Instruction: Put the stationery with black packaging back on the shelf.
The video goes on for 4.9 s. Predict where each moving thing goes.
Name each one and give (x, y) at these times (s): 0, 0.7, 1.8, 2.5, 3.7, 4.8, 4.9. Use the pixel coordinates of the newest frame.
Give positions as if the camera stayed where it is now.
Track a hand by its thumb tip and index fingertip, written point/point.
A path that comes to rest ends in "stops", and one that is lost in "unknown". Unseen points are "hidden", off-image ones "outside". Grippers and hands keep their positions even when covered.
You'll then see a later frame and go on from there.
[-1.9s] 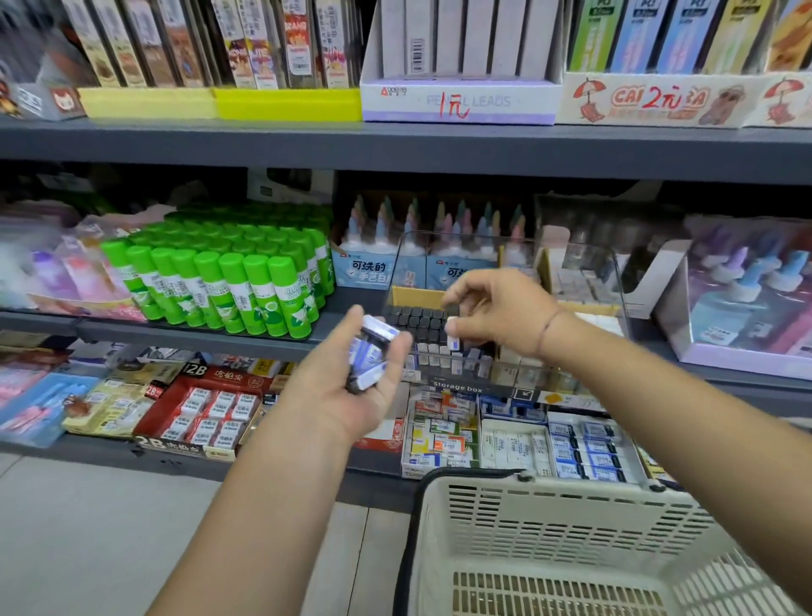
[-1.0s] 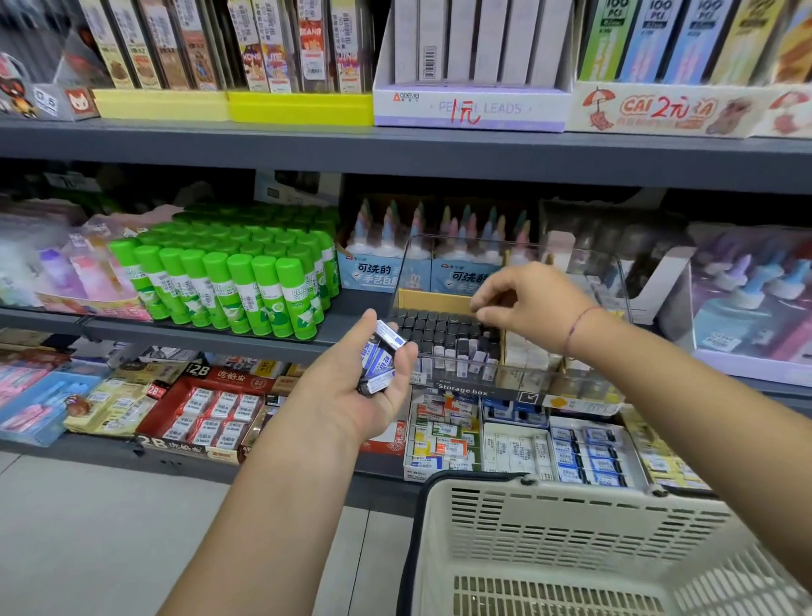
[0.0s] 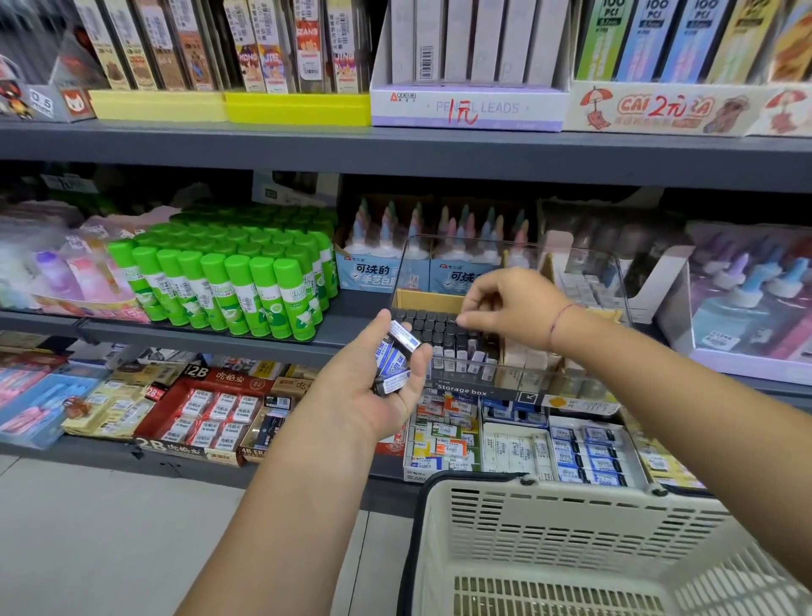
black eraser with blue-white label: (403, 337) (463, 356) hidden hidden hidden hidden hidden
black eraser with blue-white label: (393, 382) (434, 398) (396, 380) (428, 379) hidden hidden hidden
black eraser with blue-white label: (393, 365) (441, 376) (394, 363) hidden (397, 357) (457, 325) (465, 335)
black eraser with blue-white label: (383, 356) (434, 363) (384, 352) (405, 351) (380, 349) (392, 352) (386, 356)
left hand: (404, 306)/(423, 333) (464, 316)/(474, 349) (383, 323)/(421, 334) (414, 331)/(457, 345) (380, 326)/(418, 331) (391, 330)/(423, 341) (384, 333)/(409, 346)
right hand: (454, 321)/(465, 322) (452, 341)/(444, 336) (432, 336)/(434, 347) (424, 398)/(402, 371) (447, 348)/(445, 347) (469, 315)/(466, 313) (481, 326)/(476, 321)

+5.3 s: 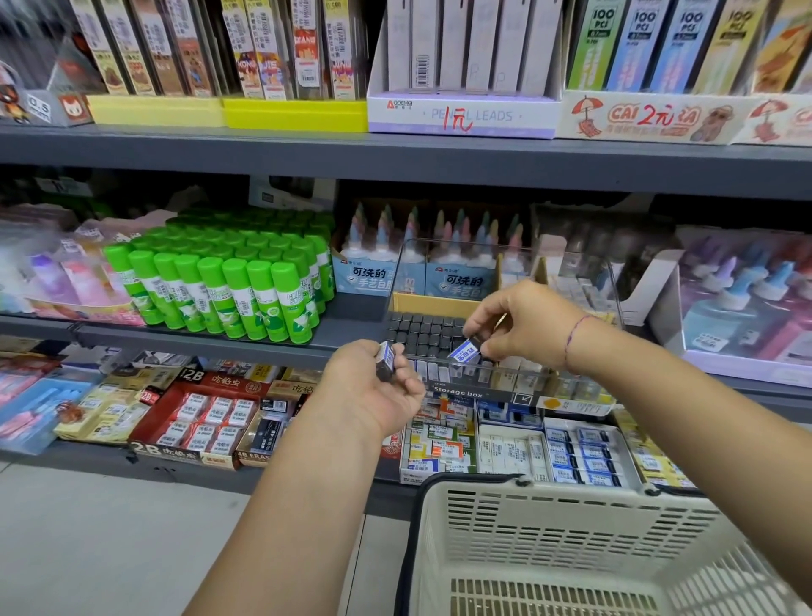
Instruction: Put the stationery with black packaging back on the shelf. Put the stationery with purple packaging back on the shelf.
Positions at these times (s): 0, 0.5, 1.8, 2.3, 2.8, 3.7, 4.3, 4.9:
black eraser with blue-white label: (386, 359) (395, 350) (457, 318) (476, 349) (471, 354) hidden hidden hidden
left hand: (387, 353)/(411, 347) (401, 337)/(413, 343) (422, 306)/(434, 312) (412, 321)/(376, 326) (412, 321)/(375, 325) (443, 437)/(414, 413) (446, 552)/(416, 495) (443, 557)/(420, 497)
right hand: (481, 351)/(465, 339) (470, 347)/(468, 337) (454, 322)/(437, 300) (472, 346)/(469, 332) (466, 356)/(464, 347) (522, 473)/(520, 475) outside outside

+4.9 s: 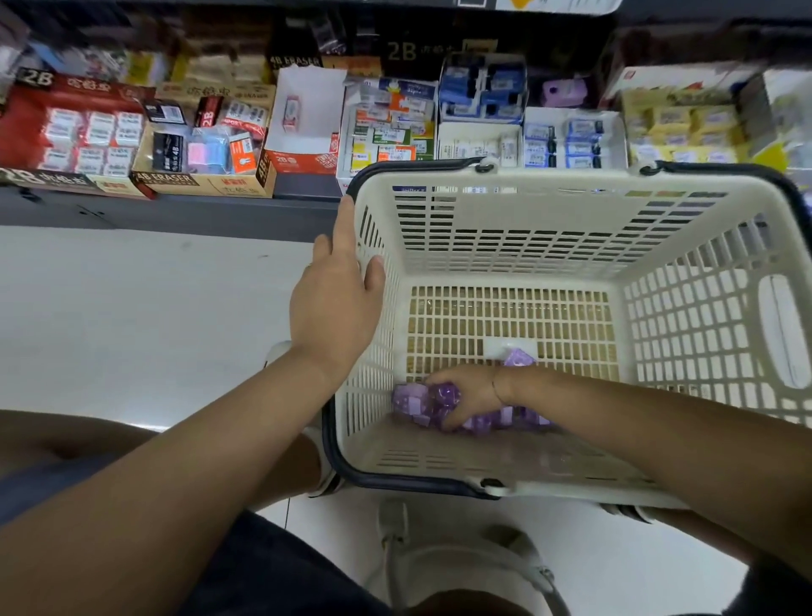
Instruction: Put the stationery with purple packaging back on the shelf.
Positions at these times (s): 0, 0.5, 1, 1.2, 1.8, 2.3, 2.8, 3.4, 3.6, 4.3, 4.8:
left hand: (373, 250)/(340, 189) (373, 249)/(342, 189) (372, 249)/(339, 190) (372, 248)/(339, 190) (373, 249)/(340, 192) outside outside outside outside outside outside
right hand: (441, 423)/(425, 377) (451, 417)/(437, 391) (428, 413)/(423, 390) (418, 415)/(413, 404) (419, 401)/(425, 393) outside outside outside outside outside outside

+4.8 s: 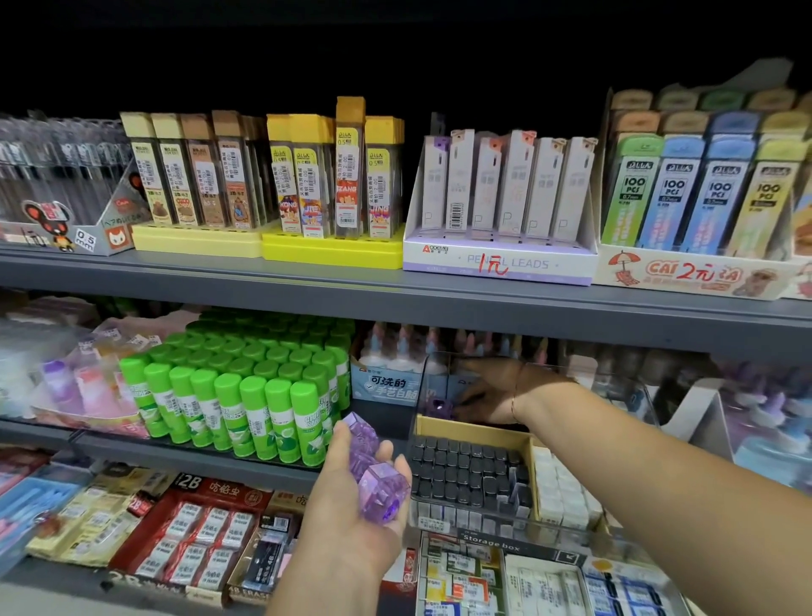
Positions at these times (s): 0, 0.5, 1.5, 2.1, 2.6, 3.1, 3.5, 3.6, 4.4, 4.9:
translucent purple pencil sharpener: (359, 432) (409, 414) hidden (463, 411) stops
translucent purple pencil sharpener: (363, 460) (406, 454) (410, 461) (410, 463) (411, 460) (464, 393) (439, 410) (435, 410) hidden hidden
translucent purple pencil sharpener: (382, 492) (411, 496) (417, 499) (417, 499) (427, 494) (402, 466) (402, 466) (401, 465) (416, 442) (474, 386)
left hand: (353, 409)/(383, 430) (401, 394)/(435, 419) (408, 407)/(448, 435) (402, 410)/(443, 438) (410, 424)/(447, 440) (387, 438)/(426, 446) (385, 437)/(423, 446) (383, 437)/(421, 445) (405, 417)/(440, 419) (382, 404)/(399, 409)
right hand: (453, 366)/(451, 380) (418, 377)/(409, 366) (466, 391)/(472, 376) (465, 386)/(470, 385) (437, 390)/(440, 387) (451, 389)/(458, 379) (427, 406)/(458, 409) (422, 397)/(442, 405) (414, 461)/(404, 422) (455, 400)/(457, 369)

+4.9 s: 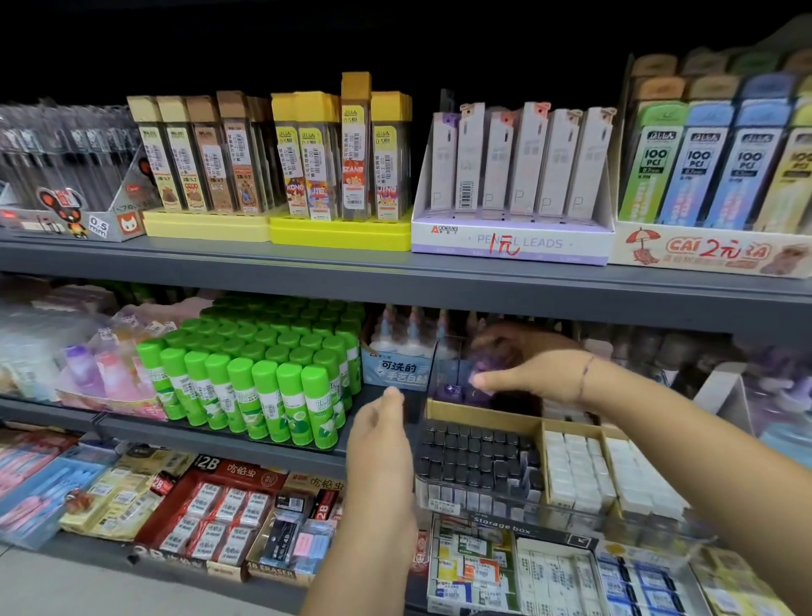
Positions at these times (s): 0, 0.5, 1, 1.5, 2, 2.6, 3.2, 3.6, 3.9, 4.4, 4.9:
translucent purple pencil sharpener: (485, 370) (474, 394) hidden hidden hidden hidden hidden hidden hidden hidden hidden
translucent purple pencil sharpener: hidden hidden hidden hidden hidden hidden outside (596, 517) (512, 462) (505, 368) (505, 396)
translucent purple pencil sharpener: hidden hidden hidden hidden outside outside outside (558, 430) (473, 389) (410, 374) (398, 376)
translucent purple pencil sharpener: hidden hidden hidden hidden outside outside outside (535, 490) (458, 442) (391, 425) (380, 427)
left hand: (392, 387)/(409, 392) (416, 394)/(419, 415) (413, 396)/(413, 420) (417, 435)/(419, 446) outside outside (613, 610)/outside (542, 422)/(564, 433) (469, 381)/(488, 389) (401, 364)/(416, 377) (390, 367)/(409, 374)
right hand: (465, 384)/(467, 353) (471, 384)/(458, 386) (452, 370)/(467, 401) (496, 359)/(488, 374) outside outside outside (531, 521)/(496, 371) (488, 470)/(482, 376) (501, 389)/(490, 375) (465, 366)/(477, 367)

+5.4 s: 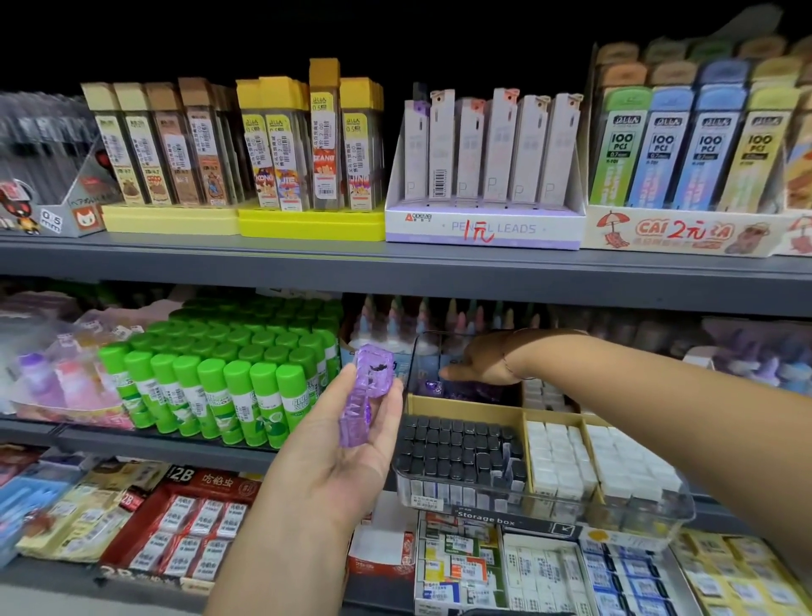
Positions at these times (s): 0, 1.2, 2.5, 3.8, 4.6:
translucent purple pencil sharpener: (373, 370) (374, 374) (397, 381) (487, 390) (486, 391)
translucent purple pencil sharpener: (355, 420) (355, 425) (378, 429) (382, 433) (391, 431)
left hand: (366, 358)/(383, 365) (368, 362)/(381, 369) (395, 372)/(412, 383) (398, 383)/(411, 398) (384, 376)/(413, 405)
right hand: (437, 370)/(455, 352) (452, 354)/(457, 371) (429, 353)/(423, 336) (479, 397)/(476, 393) (434, 365)/(445, 369)

